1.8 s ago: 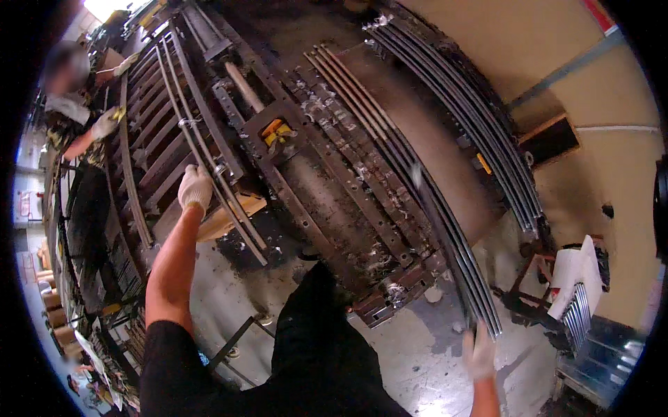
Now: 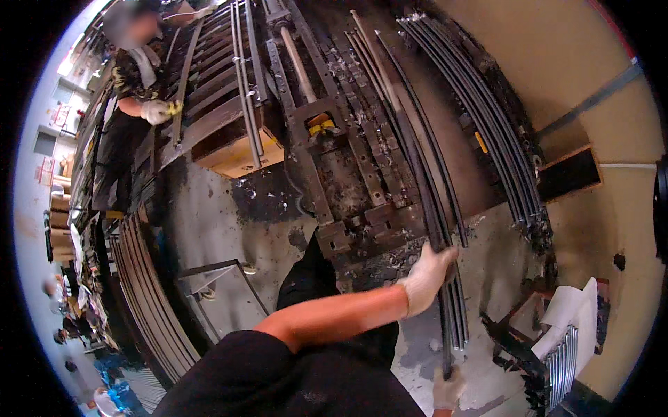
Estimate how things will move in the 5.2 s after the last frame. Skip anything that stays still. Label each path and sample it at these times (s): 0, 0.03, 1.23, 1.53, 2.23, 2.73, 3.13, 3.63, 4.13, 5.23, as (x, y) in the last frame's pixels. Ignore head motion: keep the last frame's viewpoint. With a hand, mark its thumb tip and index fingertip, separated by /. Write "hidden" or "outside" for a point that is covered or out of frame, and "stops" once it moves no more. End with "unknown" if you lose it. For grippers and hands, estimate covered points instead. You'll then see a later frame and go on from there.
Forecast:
long steel rod: (386, 83) (392, 84) (360, 227) (364, 222) (363, 216) (354, 200) (349, 185) (349, 174) (345, 163) (338, 150)
dark tube: (436, 235) (438, 237) (396, 329) (399, 323) (399, 318) (391, 303) (392, 300) (393, 297) stops
left hand: (456, 252)/(447, 253) (455, 268)/(448, 269) (397, 302)/(390, 305) (401, 299)/(393, 302) (404, 302)/(395, 305) (403, 307)/(394, 307) (403, 311)/(404, 302) (407, 311)/(402, 313) stops
right hand: (438, 368)/(445, 367) (436, 371)/(442, 371) (406, 382)/(411, 375) (410, 379)/(415, 372) (410, 375)/(415, 372) (403, 367)/(409, 363) (399, 357)/(405, 355) (399, 355)/(406, 352) (398, 349)/(405, 347) (394, 343)/(405, 337)

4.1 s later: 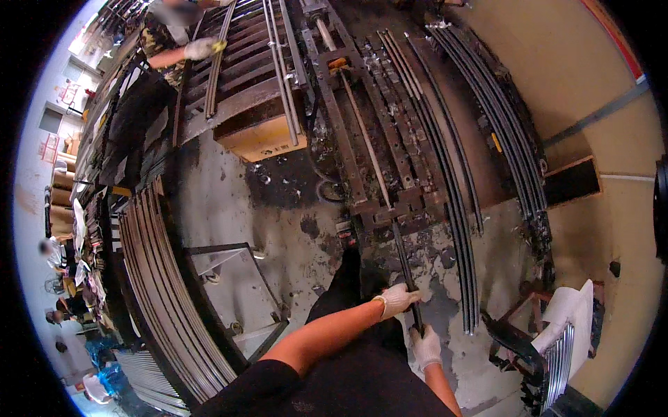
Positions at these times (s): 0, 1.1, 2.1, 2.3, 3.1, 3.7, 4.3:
long steel rod: (371, 151) (368, 139) (367, 144) (362, 143) (345, 132) (283, 49) (286, 60)
dark tube: (408, 279) (408, 278) (400, 283) (399, 290) (347, 229) (307, 181) (334, 268)
left hand: (423, 296)/(417, 298) (422, 290)/(415, 294) (412, 275)/(413, 282) (401, 246)/(405, 252) (399, 231)/(398, 240) (290, 68)/(286, 74) (290, 71)/(284, 73)
right hand: (413, 331)/(419, 331) (410, 325)/(419, 321) (405, 330)/(412, 329) (405, 343)/(411, 345) (416, 408)/(416, 413) (312, 208)/(329, 206) (354, 340)/(359, 346)

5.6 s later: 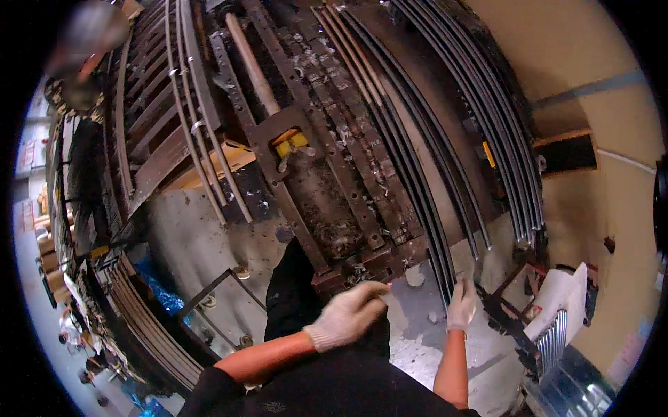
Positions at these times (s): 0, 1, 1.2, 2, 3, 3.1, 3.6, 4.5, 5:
long steel rod: (367, 68) (340, 193) (356, 241) (353, 248) (350, 237) (349, 233) (343, 217) (331, 188) (324, 184)
dark tube: (432, 208) (406, 307) (404, 318) (394, 319) (394, 311) (394, 309) (388, 293) stops
left hand: (379, 305)/(382, 291) (422, 324)/(418, 317) (416, 336)/(410, 332) (402, 328)/(394, 328) (403, 324)/(398, 322) stops
right hand: (462, 281)/(467, 277) (425, 375)/(429, 368) (422, 374)/(427, 368) (414, 377)/(413, 372) (412, 373)/(416, 367) (410, 372)/(415, 366) (406, 366)/(413, 357) (402, 356)/(409, 352) (399, 351)/(406, 346)

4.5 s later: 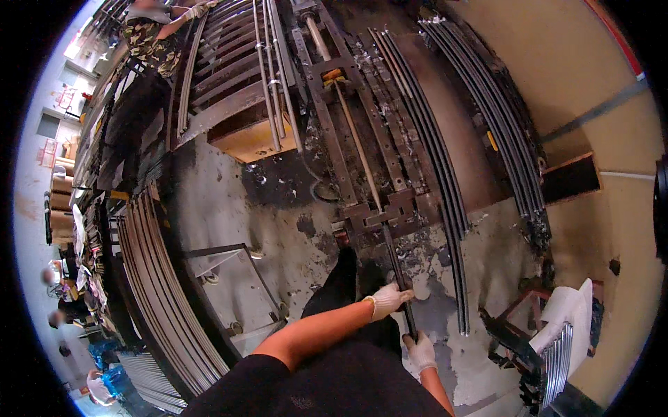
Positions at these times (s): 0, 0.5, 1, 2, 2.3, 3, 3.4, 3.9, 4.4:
long steel rod: (363, 156) (358, 153) (357, 141) (358, 132) (345, 132) (338, 147) (281, 61) (267, 55) (265, 77)
dark tube: (400, 279) (397, 279) (399, 274) (398, 269) (388, 272) (356, 232) (333, 201) (278, 151) (342, 319)
left hand: (413, 294)/(408, 295) (413, 296)/(409, 297) (415, 293)/(408, 293) (411, 284)/(401, 286) (403, 295)/(400, 286) (395, 259)/(395, 265) (297, 87)/(300, 95) (272, 67)/(262, 69) (268, 70)/(261, 68)
right hand: (405, 336)/(412, 337) (403, 331)/(410, 330) (403, 326)/(411, 326) (400, 322)/(408, 316) (399, 323)/(406, 318) (410, 403)/(413, 408) (353, 283)/(364, 293) (278, 187)/(294, 186) (347, 353)/(357, 353)

